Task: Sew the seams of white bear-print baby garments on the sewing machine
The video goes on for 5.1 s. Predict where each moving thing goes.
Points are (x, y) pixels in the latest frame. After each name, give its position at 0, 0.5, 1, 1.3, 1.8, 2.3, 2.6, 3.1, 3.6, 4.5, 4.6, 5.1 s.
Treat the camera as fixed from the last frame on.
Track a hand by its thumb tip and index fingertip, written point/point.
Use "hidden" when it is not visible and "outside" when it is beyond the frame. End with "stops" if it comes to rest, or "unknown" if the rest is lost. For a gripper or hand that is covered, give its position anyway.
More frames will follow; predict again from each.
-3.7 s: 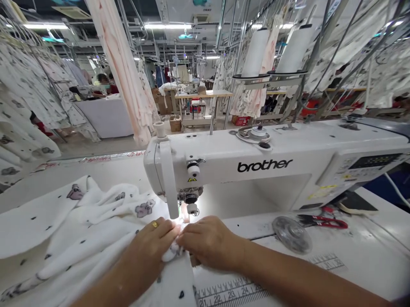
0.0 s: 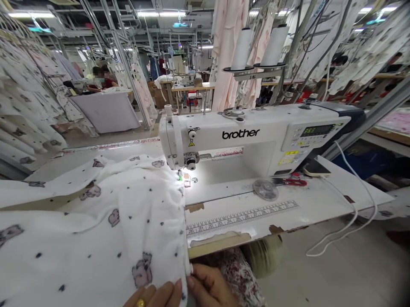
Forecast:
white bear-print baby garment: (106, 230) (112, 228) (115, 208) (110, 205) (119, 192) (127, 185) (124, 184) (121, 182) (120, 184) (121, 188) (121, 189) (126, 186)
right hand: (189, 280)/(176, 284) (191, 274)/(185, 276) (183, 264)/(181, 262) (194, 253)/(190, 258) (196, 251)/(208, 244) (189, 234)/(196, 233) (188, 220)/(198, 224) (189, 206)/(194, 212) (187, 196)/(194, 202) (190, 211)/(191, 214) (190, 211)/(190, 215) (189, 209)/(194, 212)

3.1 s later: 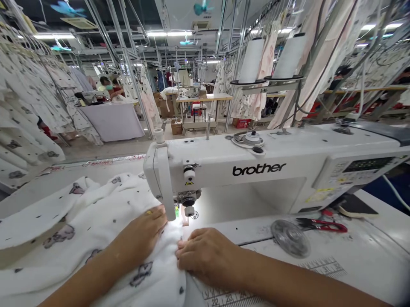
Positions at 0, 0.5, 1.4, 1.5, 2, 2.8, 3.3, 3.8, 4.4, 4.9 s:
white bear-print baby garment: (93, 226) (91, 229) (86, 242) (88, 242) (96, 237) (92, 242) (91, 239) (93, 237) (90, 238) (94, 232)
left hand: (159, 225)/(173, 222) (158, 212)/(166, 216) (156, 244)/(165, 239) (165, 246)/(167, 241) (160, 250)/(180, 243) (162, 233)/(166, 241) (165, 238)/(172, 237) (163, 243)/(179, 243) (162, 241)/(179, 239) (161, 227)/(178, 226)
right hand: (184, 263)/(190, 273) (182, 243)/(191, 255) (184, 276)/(185, 280) (185, 276)/(184, 280) (183, 268)/(190, 272) (182, 261)/(187, 265) (184, 262)/(190, 263) (180, 264)/(187, 254) (183, 241)/(182, 239) (182, 234)/(182, 224)

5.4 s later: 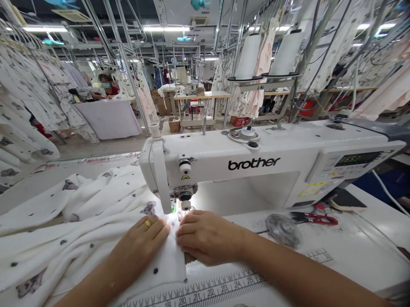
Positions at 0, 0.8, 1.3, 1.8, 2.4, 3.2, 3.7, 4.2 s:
white bear-print baby garment: (90, 229) (77, 235) (79, 239) (76, 236) (85, 229) (81, 233) stops
left hand: (161, 233)/(171, 232) (151, 226)/(166, 222) (162, 243)/(158, 249) (160, 250)/(176, 247) (163, 238)/(177, 234) (166, 237)/(175, 235) (168, 238)/(175, 240) (162, 243)/(177, 237)
right hand: (183, 253)/(185, 250) (180, 260)/(174, 246) (181, 290)/(171, 274) (181, 293)/(181, 282) (182, 283)/(174, 268) (183, 258)/(182, 249) (183, 256)/(183, 248) (179, 256)/(177, 247)

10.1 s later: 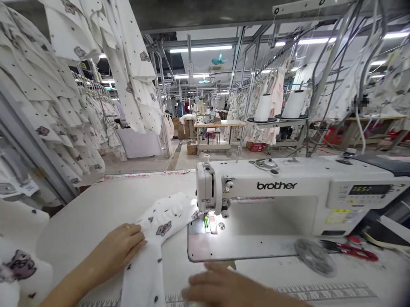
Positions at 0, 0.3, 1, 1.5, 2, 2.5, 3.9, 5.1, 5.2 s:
white bear-print ruffled garment piece: (154, 235) (153, 228) (166, 244) (165, 248) (171, 235) (171, 224) (172, 225) (169, 222) (168, 222)
left hand: (148, 237)/(143, 246) (187, 209)/(191, 209) (190, 266)/(207, 256) (188, 267)/(205, 254) (194, 248)/(213, 237) (194, 237)/(209, 227) (192, 239)/(210, 237) (201, 228)/(206, 230) (201, 228)/(206, 229)
right hand: outside/(192, 303) (210, 279)/(204, 270) (216, 286)/(211, 271) (215, 275)/(210, 268) (214, 255)/(216, 246) (215, 251)/(214, 238) (218, 251)/(217, 246) (210, 230)/(212, 228) (209, 228)/(210, 226)

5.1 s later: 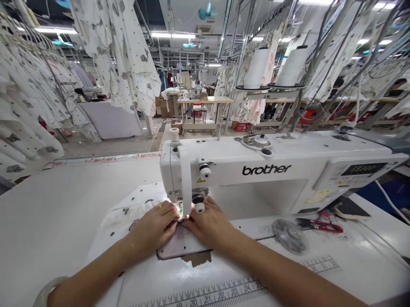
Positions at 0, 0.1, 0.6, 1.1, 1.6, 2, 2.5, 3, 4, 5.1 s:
white bear-print ruffled garment piece: (131, 217) (130, 217) (129, 217) (130, 213) (133, 211) (131, 210) (128, 210) (119, 247) (108, 232) (114, 233)
left hand: (173, 219)/(179, 221) (173, 219)/(179, 220) (173, 212)/(176, 222) (171, 221)/(184, 221) (171, 220)/(188, 222) (166, 216)/(182, 212) (164, 214)/(180, 213) (149, 190)/(155, 189) (160, 232)/(184, 220) (164, 228)/(184, 226)
right hand: (184, 219)/(188, 216) (184, 217)/(185, 214) (187, 221)/(188, 227) (190, 228)/(185, 225) (190, 231)/(182, 224) (190, 233)/(184, 222) (189, 230)/(184, 222) (192, 225)/(186, 221) (188, 236)/(184, 231) (188, 240)/(186, 227)

